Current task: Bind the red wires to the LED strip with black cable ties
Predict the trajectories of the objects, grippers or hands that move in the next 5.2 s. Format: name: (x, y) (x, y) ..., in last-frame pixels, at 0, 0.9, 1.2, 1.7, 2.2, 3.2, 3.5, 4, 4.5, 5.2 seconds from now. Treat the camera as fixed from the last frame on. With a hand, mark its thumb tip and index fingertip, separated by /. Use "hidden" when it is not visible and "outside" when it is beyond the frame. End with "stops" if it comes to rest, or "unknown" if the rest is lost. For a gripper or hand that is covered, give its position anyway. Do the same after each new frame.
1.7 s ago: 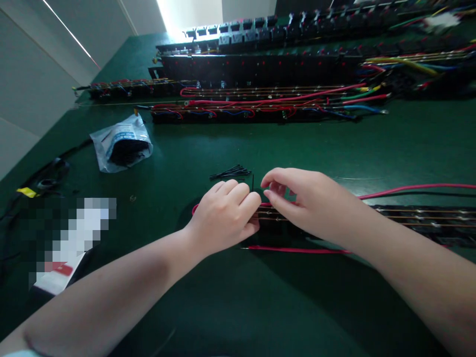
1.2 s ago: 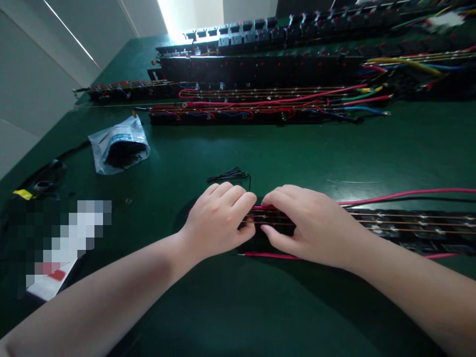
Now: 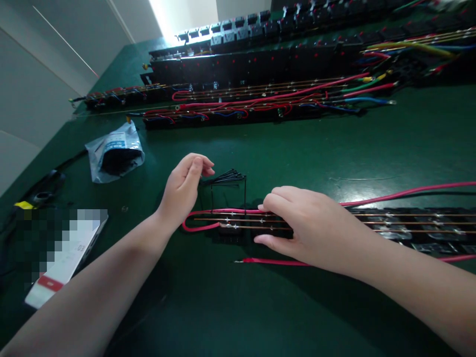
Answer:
black LED strip with red wires: (364, 224) (362, 221) (360, 220) (360, 220) (361, 219) (283, 232) (282, 230) (287, 229) (287, 229) (300, 228)
black cable tie: hidden hidden hidden hidden (220, 181) (257, 207) (258, 205) (262, 200) (260, 204) (274, 197)
left hand: (202, 158)/(213, 167) (218, 180)/(218, 182) (218, 179)/(218, 182) (218, 180)/(218, 181) (217, 178)/(216, 181) (247, 210)/(249, 207) (248, 211)/(249, 208) (248, 211)/(249, 213) (247, 209)/(249, 212) (267, 241)/(252, 210)
right hand: (261, 234)/(265, 219) (261, 234)/(266, 220) (260, 234)/(265, 220) (260, 233)/(266, 220) (261, 234)/(267, 220) (264, 209)/(266, 217) (264, 205)/(260, 210) (267, 199)/(265, 205) (264, 204)/(265, 207) (272, 193)/(279, 196)

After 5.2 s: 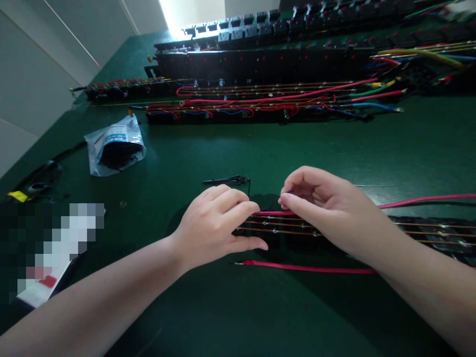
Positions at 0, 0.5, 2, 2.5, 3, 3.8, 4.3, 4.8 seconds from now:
black LED strip with red wires: (305, 233) (305, 231) (298, 221) (295, 222) (295, 222) (306, 224) stops
black cable tie: (279, 199) (275, 200) (282, 194) (284, 202) (292, 193) (257, 212) hidden hidden
left hand: (270, 244)/(255, 212) (269, 243)/(256, 209) (252, 222)/(251, 203) (255, 221)/(254, 203) (254, 220)/(255, 205) (256, 228)/(252, 212) stops
right hand: (277, 195)/(284, 199) (278, 197)/(285, 199) (288, 189)/(292, 195) (287, 193)/(291, 201) (287, 192)/(287, 198) (280, 227)/(274, 227) (282, 223)/(281, 227) (283, 226)/(282, 230)

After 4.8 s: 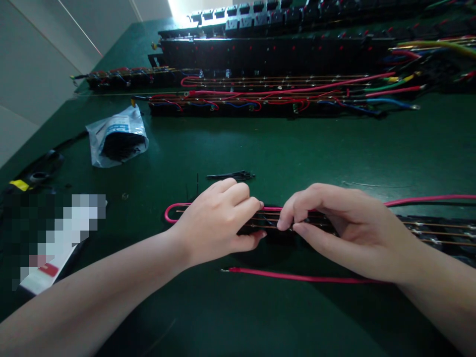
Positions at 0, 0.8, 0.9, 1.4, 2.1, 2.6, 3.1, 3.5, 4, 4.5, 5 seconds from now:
black LED strip with red wires: (316, 220) (308, 235) (307, 233) (307, 231) (309, 230) (307, 225) (310, 218) stops
black cable tie: hidden (271, 215) (270, 213) (268, 213) (272, 206) (276, 203) (277, 202) (276, 202) (276, 203) stops
left hand: (259, 223)/(255, 209) (260, 224)/(254, 214) (259, 223)/(253, 214) (260, 227)/(254, 217) (258, 229)/(257, 219) (256, 226)/(270, 199) (258, 227)/(272, 200) (259, 227)/(273, 202) (259, 227)/(273, 202) (258, 227)/(276, 198) (259, 228)/(277, 205)
right hand: (292, 224)/(291, 228) (280, 225)/(275, 235) (280, 222)/(275, 232) (282, 222)/(273, 230) (282, 217)/(278, 231) (281, 213)/(276, 220) (281, 206)/(281, 213) (280, 206)/(278, 212) stops

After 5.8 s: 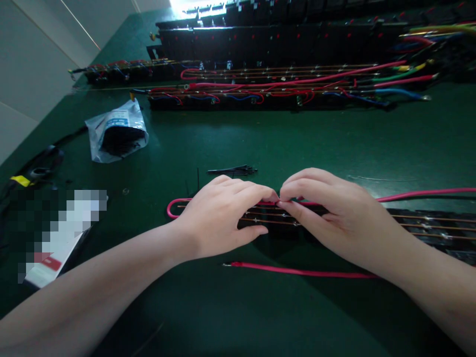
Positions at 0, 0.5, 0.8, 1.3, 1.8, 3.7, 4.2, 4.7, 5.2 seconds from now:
black LED strip with red wires: (296, 226) (299, 226) (300, 226) (300, 225) (298, 226) (340, 227) stops
left hand: (264, 224)/(273, 199) (263, 221)/(272, 200) (262, 222)/(273, 201) (265, 225)/(273, 201) (266, 207)/(267, 204) (267, 198)/(267, 201) (266, 198)/(266, 201) (268, 199)/(267, 203) (272, 202)/(266, 207)

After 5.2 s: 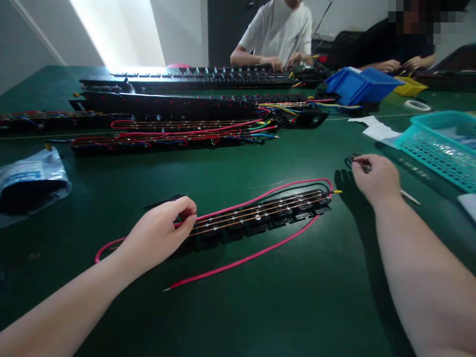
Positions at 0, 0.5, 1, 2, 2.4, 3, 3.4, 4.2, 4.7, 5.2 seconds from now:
black and gray scissors: (356, 162) (353, 163) (346, 166) (279, 144) (222, 156) (224, 160) (214, 159) (207, 167) (208, 160) (202, 160)
left hand: (195, 215)/(194, 220) (196, 217)/(193, 220) (196, 218)/(192, 222) (193, 216)/(194, 221) (189, 217)/(191, 220) (189, 217)/(191, 220) (188, 216)/(191, 216) (187, 214)/(193, 218) stops
right hand: (348, 162)/(351, 157) (343, 160)/(350, 153) (349, 172)/(355, 170) (287, 122)/(281, 142) (234, 139)/(225, 156) (236, 146)/(226, 156) (234, 148)/(220, 155) (232, 152)/(212, 163) (238, 145)/(223, 168) (226, 149)/(217, 164)

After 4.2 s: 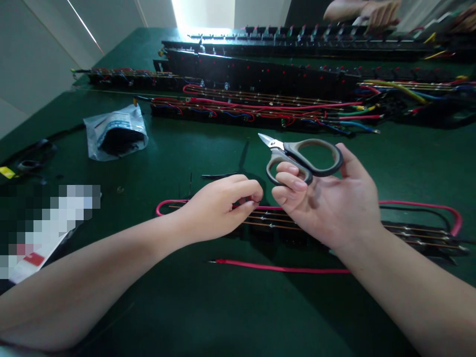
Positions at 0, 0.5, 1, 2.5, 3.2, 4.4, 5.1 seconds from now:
black and gray scissors: (289, 153) (295, 144) (291, 143) (292, 147) (296, 155) (302, 153) (290, 154)
left hand: (250, 201)/(256, 207) (249, 197)/(254, 205) (248, 198)/(252, 201) (252, 198)/(253, 197) (250, 201)/(252, 202) (249, 201)/(251, 202) (267, 224)/(291, 209)
right hand: (332, 141)/(302, 149) (349, 132)/(322, 159) (350, 134)/(308, 152) (337, 137)/(314, 156) (330, 142)/(316, 154) (343, 140)/(324, 162) (334, 143)/(290, 153)

